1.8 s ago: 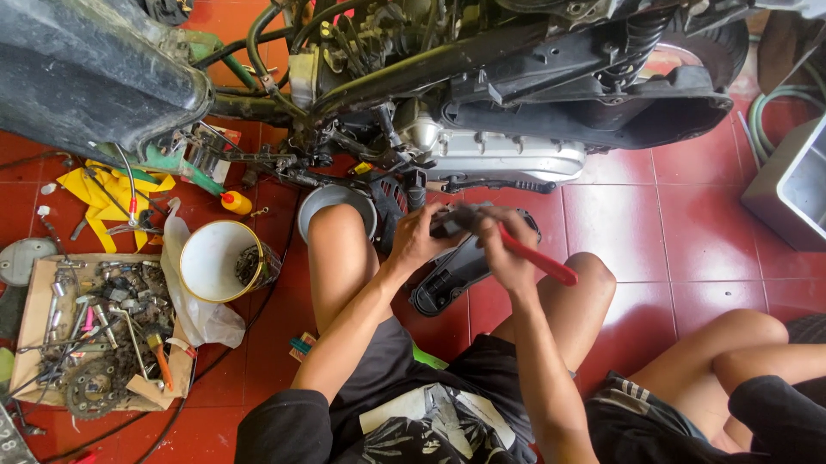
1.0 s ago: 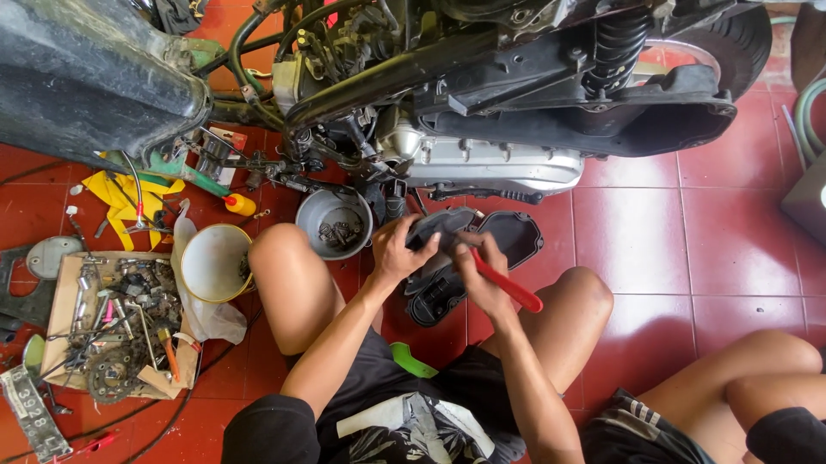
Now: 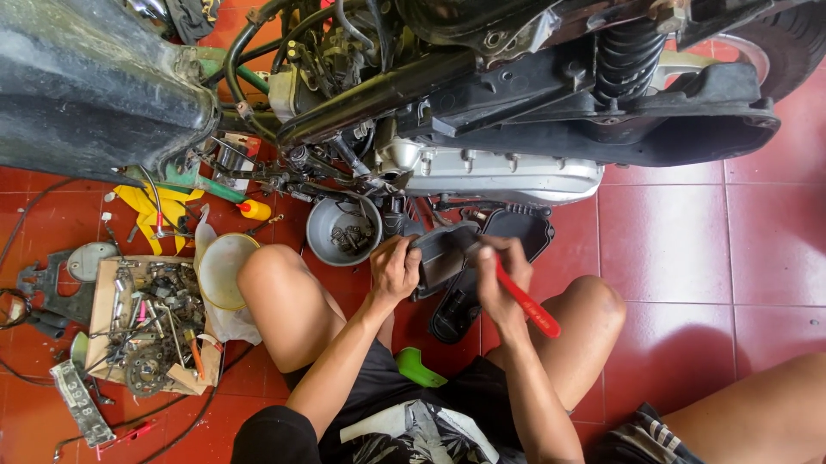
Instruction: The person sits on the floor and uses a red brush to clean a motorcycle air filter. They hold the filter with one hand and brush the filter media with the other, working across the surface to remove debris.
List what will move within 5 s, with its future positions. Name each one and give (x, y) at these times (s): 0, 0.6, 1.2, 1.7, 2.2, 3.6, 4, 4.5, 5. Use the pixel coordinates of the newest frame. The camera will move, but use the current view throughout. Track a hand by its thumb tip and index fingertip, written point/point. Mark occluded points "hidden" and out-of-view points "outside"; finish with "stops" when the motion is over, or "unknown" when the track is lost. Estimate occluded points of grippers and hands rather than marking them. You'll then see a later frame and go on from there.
red-handled brush: (510, 285) (493, 295) (491, 300) (479, 318) (477, 323) (472, 315) (460, 306) (478, 310) (486, 310)
pleated air filter in gray plastic frame: (444, 255) (440, 264) (427, 275) (424, 266) (428, 272) (434, 265) stops
right hand: (486, 248)/(481, 242) (476, 260)/(467, 257) (485, 269)/(462, 271) (449, 288)/(445, 294) (445, 306)/(456, 291) (450, 276)/(444, 277) (433, 280)/(433, 277) (466, 272)/(458, 268) (469, 277)/(460, 278)

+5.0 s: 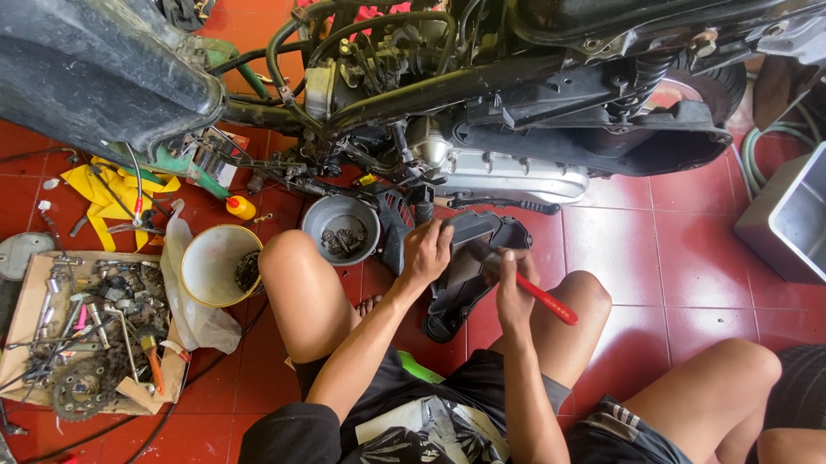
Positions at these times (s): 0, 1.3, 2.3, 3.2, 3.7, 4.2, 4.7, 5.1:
red-handled brush: (523, 281) (500, 286) (509, 290) (574, 268) (575, 257) (578, 240) (529, 260) (537, 251)
pleated air filter in gray plastic frame: (465, 245) (466, 241) (467, 245) (466, 221) (466, 229) (472, 223) (476, 232) (474, 231)
left hand: (451, 227)/(450, 225) (454, 227)/(451, 231) (451, 225)/(448, 231) (382, 206)/(379, 204) (402, 192)/(389, 185) (425, 178)/(405, 178) (437, 187)/(416, 184) (440, 187)/(416, 181)
right hand: (509, 252)/(497, 255) (483, 255)/(475, 257) (489, 255)/(478, 264) (566, 248)/(577, 242) (566, 229)/(573, 228) (576, 212)/(587, 178) (496, 248)/(496, 237) (505, 232)/(505, 222)

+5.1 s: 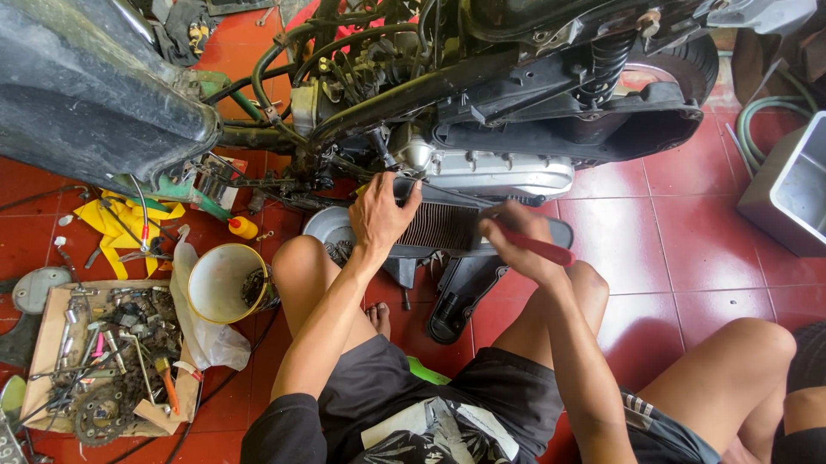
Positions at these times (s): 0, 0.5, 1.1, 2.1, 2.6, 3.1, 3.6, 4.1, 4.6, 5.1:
red-handled brush: (519, 238) (498, 246) (509, 242) (496, 247) (468, 263) (490, 254) (480, 255) (470, 280) (525, 261) (510, 254)
left hand: (420, 186)/(398, 183) (423, 187)/(399, 183) (423, 188)/(399, 183) (437, 192)/(408, 186) (440, 194)/(411, 186) (441, 195)/(412, 186) (445, 198)/(415, 189) (439, 197)/(413, 190) (412, 194)/(392, 192) (419, 199)/(395, 193)
right hand: (485, 222)/(485, 213) (467, 242)/(468, 236) (474, 228)/(473, 223) (465, 229)/(467, 219) (434, 265)/(439, 255) (457, 232)/(455, 226) (454, 237)/(453, 234) (434, 271)/(433, 270) (495, 238)/(499, 228) (484, 242)/(490, 250)

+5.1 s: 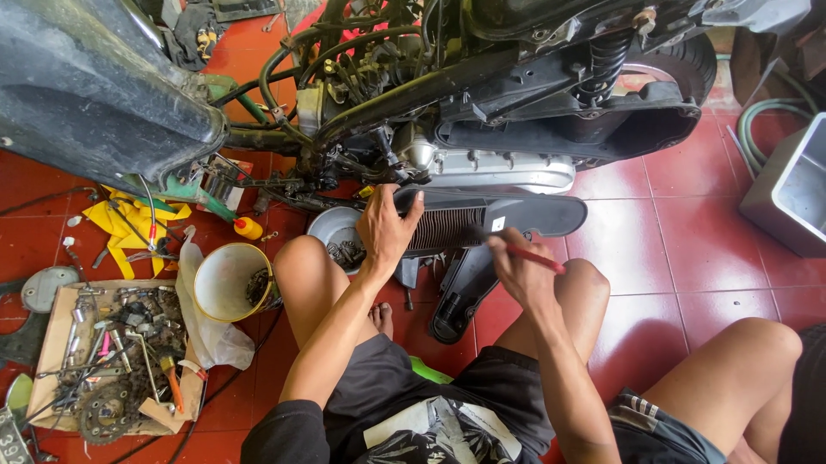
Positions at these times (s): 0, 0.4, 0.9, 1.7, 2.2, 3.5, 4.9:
red-handled brush: (514, 250) (506, 269) (499, 261) (499, 251) (496, 247) (492, 246) (513, 240)
right hand: (488, 238)/(494, 247) (489, 239)/(485, 240) (479, 242)/(485, 251) (476, 228)/(475, 230) (474, 240)/(477, 243) (466, 243)/(472, 246) (489, 218)/(486, 218)

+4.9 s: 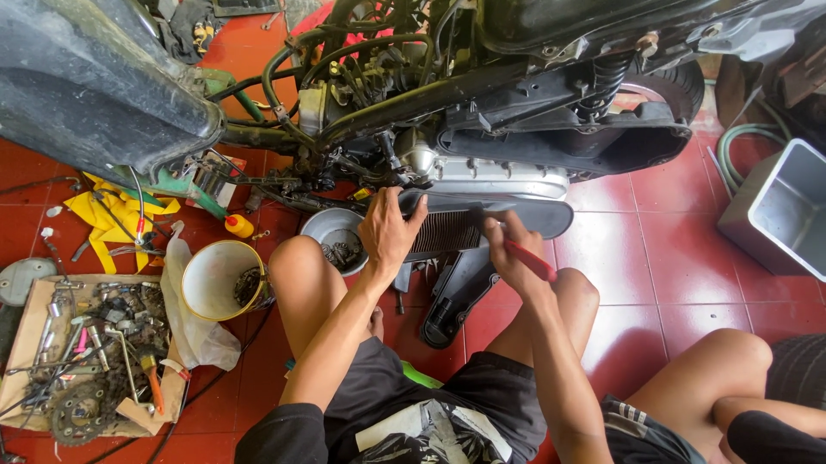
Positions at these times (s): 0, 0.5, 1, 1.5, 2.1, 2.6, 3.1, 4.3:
red-handled brush: (514, 247) (488, 254) (467, 263) (461, 272) (456, 270) (459, 262) (468, 258) (456, 264)
left hand: (427, 199)/(402, 194) (427, 199)/(402, 194) (426, 198)/(402, 192) (425, 225)/(403, 186) (421, 229)/(409, 193) (420, 229)/(410, 192) (420, 230)/(409, 193) (415, 225)/(408, 190)
right hand: (491, 225)/(488, 225) (463, 243)/(473, 251) (439, 243)/(433, 244) (443, 245)/(435, 243) (430, 255)/(429, 258) (438, 238)/(430, 234) (438, 243)/(433, 247) (435, 242)/(424, 235)

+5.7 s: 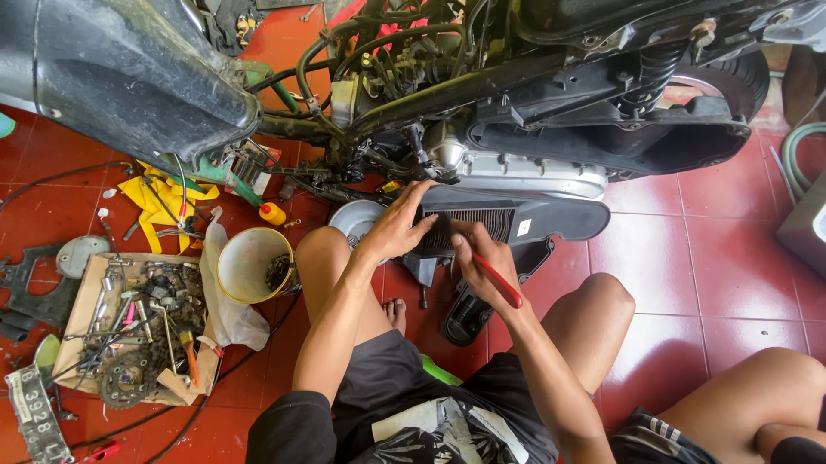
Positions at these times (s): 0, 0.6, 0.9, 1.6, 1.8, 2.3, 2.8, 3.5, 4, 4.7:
right hand: (459, 236)/(450, 229) (449, 247)/(441, 243) (460, 239)/(454, 233) (452, 236)/(442, 229) (439, 251)/(437, 256) (446, 245)/(435, 237) (455, 235)/(443, 224) (467, 223)/(454, 229) (439, 257)/(433, 247) (442, 245)/(439, 255)

